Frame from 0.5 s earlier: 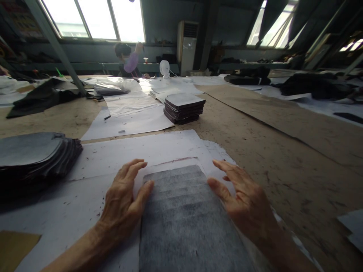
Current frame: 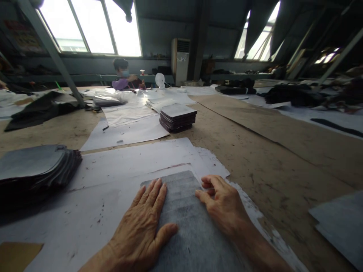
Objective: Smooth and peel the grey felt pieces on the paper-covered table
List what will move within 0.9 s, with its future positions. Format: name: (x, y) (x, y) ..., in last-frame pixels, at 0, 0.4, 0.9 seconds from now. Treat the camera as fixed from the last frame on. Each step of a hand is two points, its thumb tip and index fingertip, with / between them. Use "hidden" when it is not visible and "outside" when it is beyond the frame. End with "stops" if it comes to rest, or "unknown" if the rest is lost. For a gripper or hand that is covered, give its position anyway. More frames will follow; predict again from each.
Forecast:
row of overlapping grey felt pieces: (184, 227) (187, 233) (192, 242)
right hand: (199, 189)/(200, 180) (190, 186)/(184, 168) (191, 212)/(187, 208)

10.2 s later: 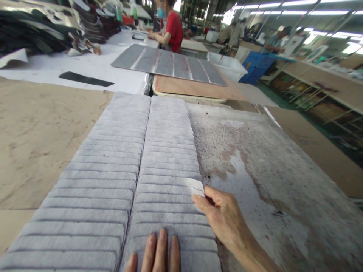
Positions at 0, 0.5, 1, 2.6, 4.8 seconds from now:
row of overlapping grey felt pieces: (169, 185) (169, 184) (165, 187) (165, 239) hidden
right hand: (195, 195)/(203, 209) (195, 195)/(207, 209) (183, 221)/(188, 187) outside unknown

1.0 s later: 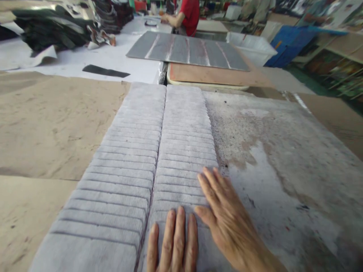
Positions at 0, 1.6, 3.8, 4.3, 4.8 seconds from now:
row of overlapping grey felt pieces: (183, 174) (184, 218) hidden hidden hidden
left hand: (203, 254)/(192, 219) outside unknown
right hand: (201, 204)/(206, 174) outside unknown

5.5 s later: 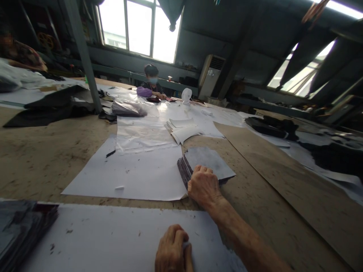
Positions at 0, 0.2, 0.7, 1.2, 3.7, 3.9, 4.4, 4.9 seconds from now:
small bundle of grey felt pieces: (209, 163) (208, 162) (208, 163) (262, 166) outside outside outside outside
right hand: (195, 180)/(199, 168) (197, 179)/(199, 168) (202, 172)/(202, 173) (273, 186)/(266, 173) outside outside outside outside

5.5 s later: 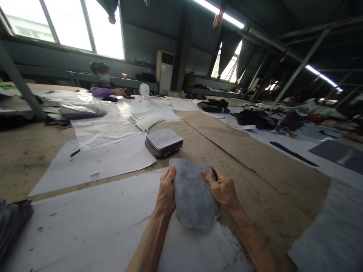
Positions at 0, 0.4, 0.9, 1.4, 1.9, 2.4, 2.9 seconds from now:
small bundle of grey felt pieces: (193, 193) (191, 191) (192, 188) (201, 192) (210, 199) stops
left hand: (183, 170)/(187, 176) (178, 167)/(181, 171) (171, 168)/(172, 174) (183, 173)/(180, 173) (194, 180)/(192, 176) (198, 185)/(195, 176) (194, 177)/(194, 176)
right hand: (200, 173)/(202, 180) (195, 173)/(200, 179) (199, 186)/(200, 181) (218, 180)/(217, 182) (234, 188)/(234, 193) (227, 187)/(222, 186) (228, 193)/(227, 184)

